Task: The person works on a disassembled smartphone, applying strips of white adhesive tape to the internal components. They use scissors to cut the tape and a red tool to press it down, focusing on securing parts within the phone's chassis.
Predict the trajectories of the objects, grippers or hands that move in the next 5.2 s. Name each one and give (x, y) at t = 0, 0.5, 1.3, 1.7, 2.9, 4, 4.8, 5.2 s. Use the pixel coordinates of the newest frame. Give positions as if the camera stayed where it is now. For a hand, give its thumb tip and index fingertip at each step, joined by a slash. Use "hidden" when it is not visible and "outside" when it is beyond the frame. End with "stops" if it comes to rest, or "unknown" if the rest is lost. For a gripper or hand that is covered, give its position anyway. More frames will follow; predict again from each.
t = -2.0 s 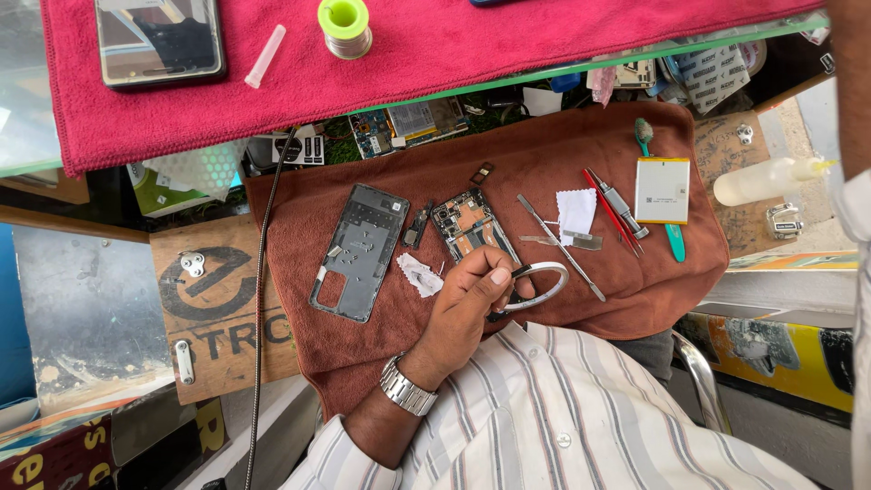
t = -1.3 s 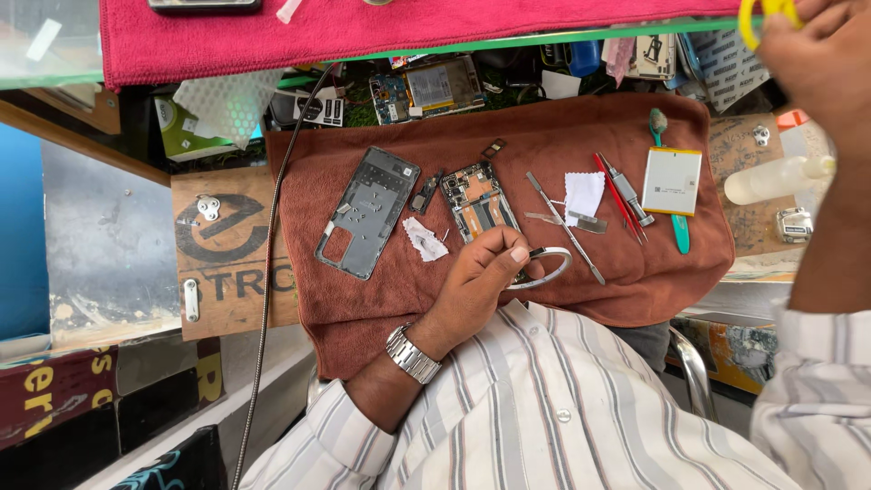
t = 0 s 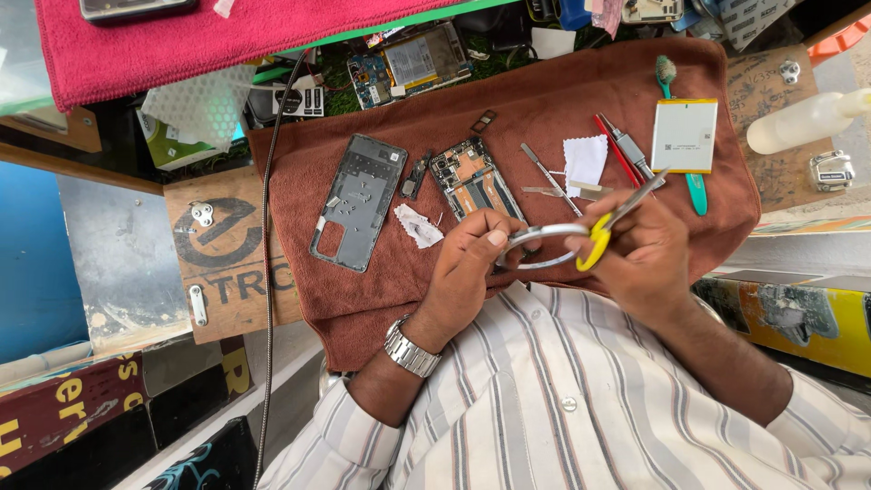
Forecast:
white adhesive tape roll: (543, 246) (561, 205) (512, 216) (519, 215) (516, 220) (514, 251) (538, 221) (538, 205)
yellow-handled scissors: (608, 226) (625, 192) (577, 273) (569, 267) (568, 263) (570, 265) (617, 229) (605, 218)
cut strip of white-backed tape: hidden hidden hidden hidden hidden hidden (428, 156) (446, 162)
left hand: (498, 231)/(509, 242) (468, 206)/(479, 216) (440, 233)/(449, 238) (450, 238)/(461, 243) (445, 235)/(456, 245) (538, 256)/(497, 223) (427, 196)/(454, 202) (453, 199)/(491, 201)
right hand: (575, 242)/(591, 211) (598, 202)/(610, 190) (612, 291)/(539, 298) (597, 287)/(533, 289) (593, 279)/(542, 287) (545, 285)/(544, 275) (588, 240)/(577, 236) (586, 221)/(578, 215)

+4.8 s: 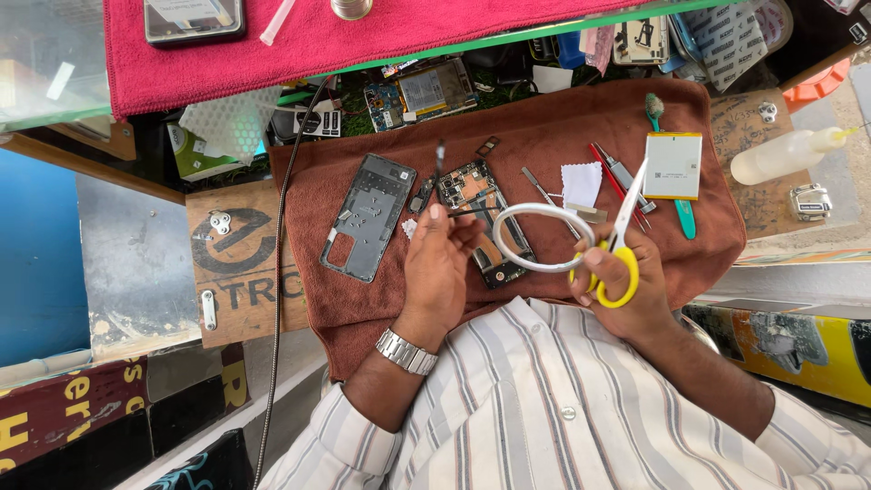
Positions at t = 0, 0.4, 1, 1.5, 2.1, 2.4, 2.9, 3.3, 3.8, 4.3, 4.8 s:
white adhesive tape roll: (542, 237) (542, 222) (473, 238) (481, 249) (466, 266) (450, 270) (420, 275) (401, 279) stops
yellow-handled scissors: (616, 245) (606, 235) (598, 225) (585, 195) stops
cut strip of white-backed tape: (440, 173) (456, 179) (475, 225) (509, 229) (550, 240) (547, 211) (506, 210) stops
left hand: (437, 210)/(462, 217) (462, 213)/(498, 216) (452, 223)/(461, 234) (487, 230)/(474, 248) (514, 259)/(476, 259) (484, 261)/(442, 260) (463, 221)/(453, 213) (473, 209)/(471, 203) (481, 227)/(493, 196) stops
right hand: (589, 256)/(578, 252) (587, 238)/(579, 233) (584, 232)/(623, 238) (609, 223)/(583, 209) (599, 222)/(587, 223) (570, 227)/(573, 222) (533, 243)/(522, 230) (532, 241)/(520, 230) (529, 239)/(519, 231) (527, 248)/(523, 240) (525, 249)/(519, 241)

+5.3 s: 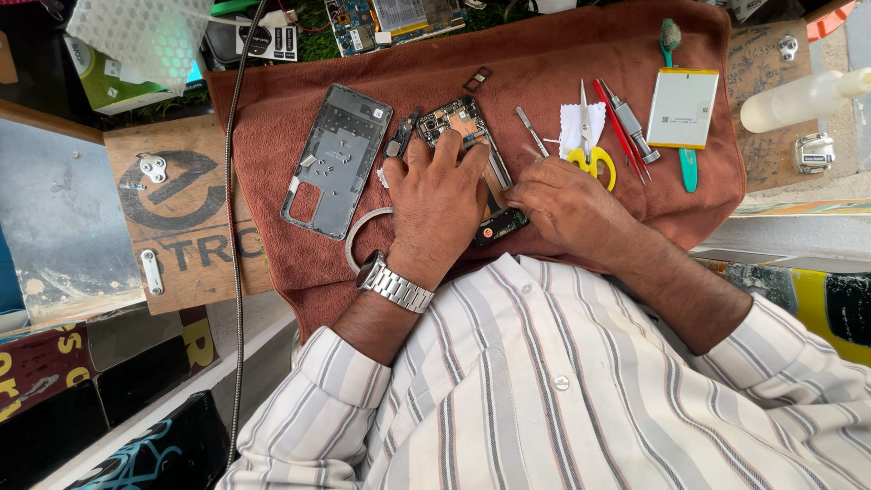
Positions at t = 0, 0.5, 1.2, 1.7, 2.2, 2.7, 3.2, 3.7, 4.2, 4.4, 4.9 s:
white adhesive tape roll: (380, 241) (380, 241) (380, 241) (393, 243) (443, 226) (501, 213) (545, 183) (541, 186) (539, 189) (533, 192) (505, 214)
left hand: (474, 180)/(481, 150) (479, 179)/(482, 146) (476, 176)/(470, 145) (439, 264)/(410, 210) (471, 246)/(459, 195) (496, 230)/(479, 175) (467, 221)/(466, 209) (454, 217)/(456, 221) (462, 218)/(460, 222) (458, 219)/(458, 225) (450, 208)/(465, 216)
right hand: (524, 206)/(512, 201) (537, 224)/(507, 196) (526, 197)/(496, 153) (593, 191)/(576, 155) (559, 213)/(550, 184) (522, 226)/(525, 206) (546, 202)/(547, 184) (543, 210)/(542, 193) (541, 213)/(540, 199) (539, 218)/(539, 200) (545, 206)/(535, 199)

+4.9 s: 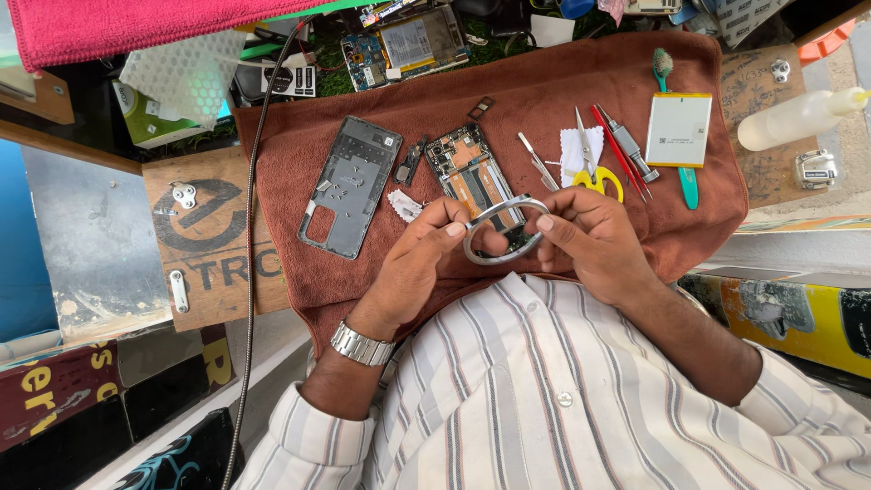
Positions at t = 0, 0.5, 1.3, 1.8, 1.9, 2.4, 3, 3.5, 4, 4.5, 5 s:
white adhesive tape roll: (506, 230) (474, 217) (463, 212) (467, 213) (468, 215) (465, 212) (428, 242) stops
yellow-handled scissors: (591, 166) (588, 166) (569, 237) (547, 257) (547, 257) (567, 220) (593, 159) stops
cut strip of white-backed tape: hidden hidden hidden hidden hidden (458, 196) (447, 192) (469, 175) (476, 198) (488, 194) (498, 185)
left hand: (454, 224)/(468, 232) (434, 216)/(445, 223) (413, 212)/(423, 216) (416, 217)/(429, 217) (420, 218)/(431, 218) (414, 212)/(429, 218) (426, 209)/(410, 196) (441, 200)/(417, 178) (455, 209)/(425, 183) (449, 194)/(442, 178) (484, 171)/(479, 163)
right hand: (546, 222)/(536, 216) (584, 199)/(599, 157) (583, 244)/(552, 242) (575, 257)/(526, 265) (574, 257)/(526, 264) (561, 240)/(550, 214) (633, 248)/(632, 222) (623, 294)/(625, 271) (531, 190)/(519, 174) (530, 213)/(532, 204) (518, 220)/(512, 206)

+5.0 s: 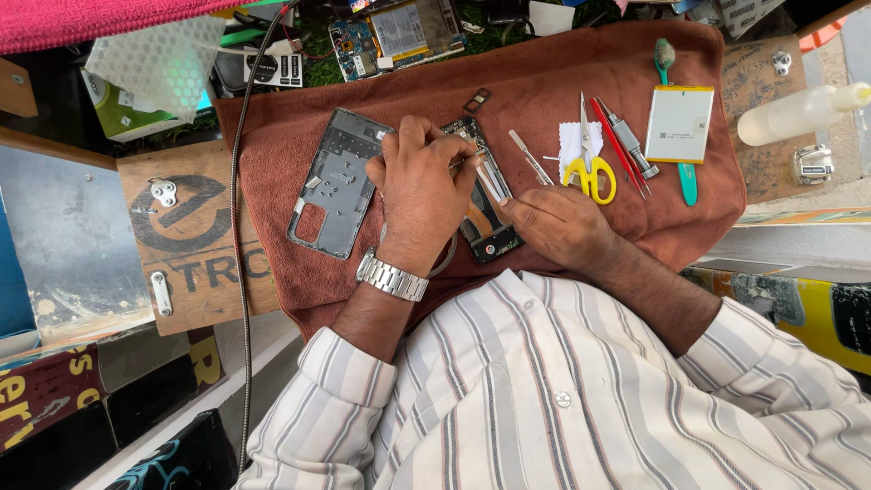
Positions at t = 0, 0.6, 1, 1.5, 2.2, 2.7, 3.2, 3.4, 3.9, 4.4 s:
white adhesive tape roll: (421, 241) (421, 241) (421, 241) (421, 241) (421, 241) (421, 241) (421, 241) (418, 233) (531, 240) (554, 194)
left hand: (476, 167)/(470, 159) (476, 166)/(467, 160) (471, 164)/(465, 159) (468, 163)/(464, 161) (471, 162)/(465, 161) (462, 163)/(464, 153) (461, 240)/(434, 193) (461, 239)/(438, 196) (501, 239)/(508, 209) (508, 225)/(517, 245)
right hand: (511, 217)/(505, 203) (511, 224)/(503, 214) (512, 224)/(503, 214) (510, 226)/(502, 217) (506, 212)/(498, 203) (502, 198)/(490, 186) (492, 178)/(480, 164) (519, 179)/(506, 163) (564, 239)/(547, 230) (533, 251)/(537, 236)

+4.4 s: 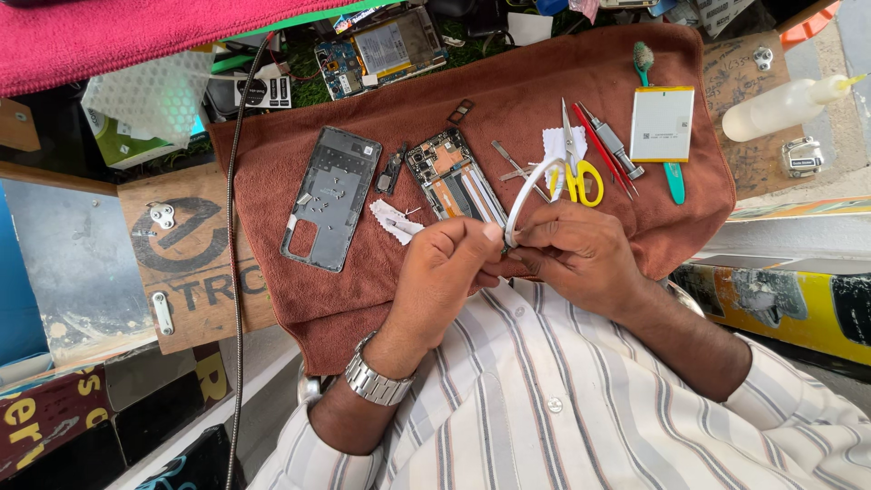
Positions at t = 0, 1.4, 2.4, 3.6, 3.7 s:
white adhesive tape roll: (535, 200) (552, 184) (483, 212) (469, 208) (469, 208)
yellow-handled scissors: (573, 159) (573, 159) (580, 160) (554, 249) (554, 249)
left hand: (490, 232)/(501, 251) (506, 264)/(500, 255) (450, 257)/(451, 256) (434, 266)/(434, 265) (434, 270)/(433, 266)
right hand: (518, 256)/(520, 242) (597, 158)/(580, 177) (579, 186)/(580, 154) (594, 236)/(539, 276) (592, 236)/(539, 275)

